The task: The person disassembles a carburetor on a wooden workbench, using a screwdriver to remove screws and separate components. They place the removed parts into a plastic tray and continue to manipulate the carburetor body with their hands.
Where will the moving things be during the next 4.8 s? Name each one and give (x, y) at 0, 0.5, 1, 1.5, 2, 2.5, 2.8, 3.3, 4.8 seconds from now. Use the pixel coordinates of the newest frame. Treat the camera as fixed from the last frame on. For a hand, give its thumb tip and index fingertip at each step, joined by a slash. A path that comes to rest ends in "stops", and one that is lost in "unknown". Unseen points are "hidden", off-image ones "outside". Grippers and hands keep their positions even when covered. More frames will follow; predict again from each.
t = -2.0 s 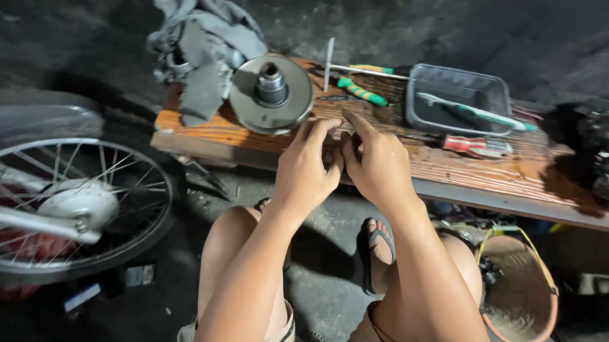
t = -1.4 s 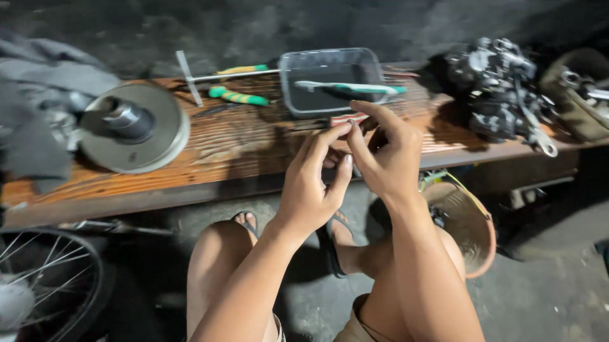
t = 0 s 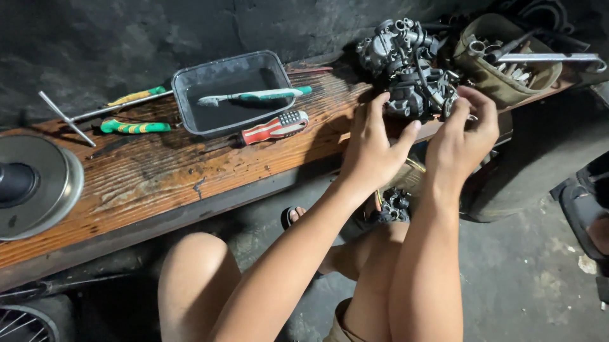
grey metal carburetor with round cap: (419, 95) (419, 97) (404, 114) (401, 114) (394, 109) (385, 105) (381, 101) stops
left hand: (415, 126)/(385, 94) (405, 113)/(388, 92) (401, 121)/(373, 96) (386, 117)/(368, 85) (372, 97)/(378, 74) (391, 126)/(382, 74) (359, 114)/(388, 57) (360, 109)/(381, 71) (361, 136)/(384, 77)
right hand: (463, 102)/(457, 90) (464, 103)/(446, 100) (466, 103)/(448, 106) (442, 105)/(434, 111) (425, 110)/(421, 105) (417, 113)/(408, 113) (391, 133)/(371, 128) (419, 105)/(421, 80) (405, 93)/(428, 65)

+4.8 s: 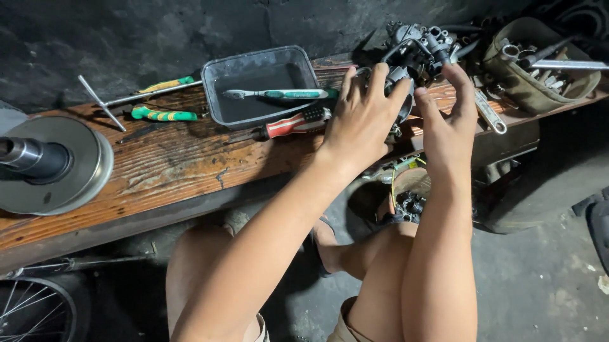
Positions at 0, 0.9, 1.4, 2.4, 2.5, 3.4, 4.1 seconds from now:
grey metal carburetor with round cap: (396, 97) (411, 102) (419, 124) (318, 134) (300, 139) (126, 162) (105, 161)
screwdriver with stars-and-stripes handle: (287, 125) (287, 125) (287, 125) hidden hidden (272, 135) (272, 155)
left hand: (373, 137)/(400, 78) (409, 152)/(421, 88) (424, 173)/(427, 105) (302, 201)/(289, 103) (282, 208)/(270, 111) (125, 210)/(103, 133) (152, 174)/(76, 146)
right hand: (421, 94)/(445, 66) (470, 74)/(438, 65) (435, 90)/(448, 60) (381, 108)/(357, 93) (354, 122)/(331, 107) (272, 159)/(270, 137) (272, 172)/(266, 149)

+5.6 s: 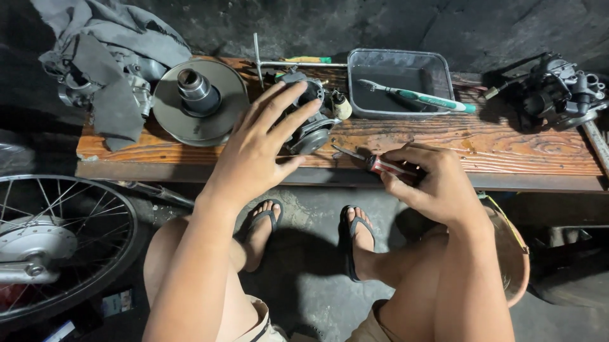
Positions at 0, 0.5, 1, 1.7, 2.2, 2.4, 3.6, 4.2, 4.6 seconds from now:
grey metal carburetor with round cap: (304, 114) (306, 113) (301, 109) (293, 104) (293, 105) (293, 105) (297, 103) stops
screwdriver with stars-and-stripes handle: (385, 166) (385, 165) (383, 159) (374, 153) (371, 153) (372, 153) (379, 149) (387, 144) (386, 146)
left hand: (304, 158)/(318, 102) (302, 152)/(317, 106) (319, 150)/(313, 87) (306, 137)/(304, 92) (306, 136)/(306, 92) (307, 135)/(307, 93) (312, 121)/(309, 92) stops
right hand: (391, 182)/(387, 161) (389, 180)/(385, 160) (388, 173)/(385, 154) (370, 160)/(371, 142) (369, 165)/(368, 141) (369, 165)/(370, 138) (371, 155)/(394, 130) (390, 151)/(427, 111) (384, 160)/(422, 123)

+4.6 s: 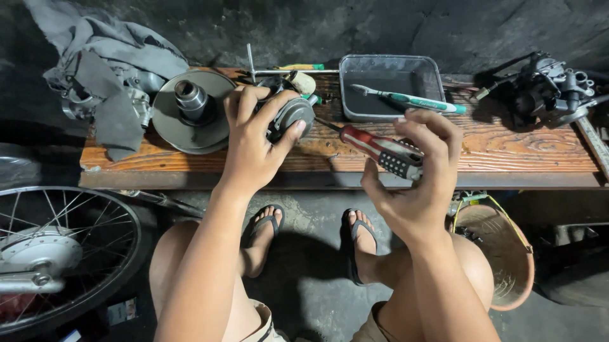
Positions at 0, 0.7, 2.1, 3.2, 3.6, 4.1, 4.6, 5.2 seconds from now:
screwdriver with stars-and-stripes handle: (371, 146) (370, 139) (357, 142) (365, 143) (394, 137) stops
right hand: (371, 160)/(403, 122) (396, 147)/(397, 133) (368, 152)/(391, 131) (376, 149)/(392, 124) (402, 153)/(409, 131) (405, 154)/(406, 136) (367, 141)/(371, 129) (315, 123)/(320, 120)

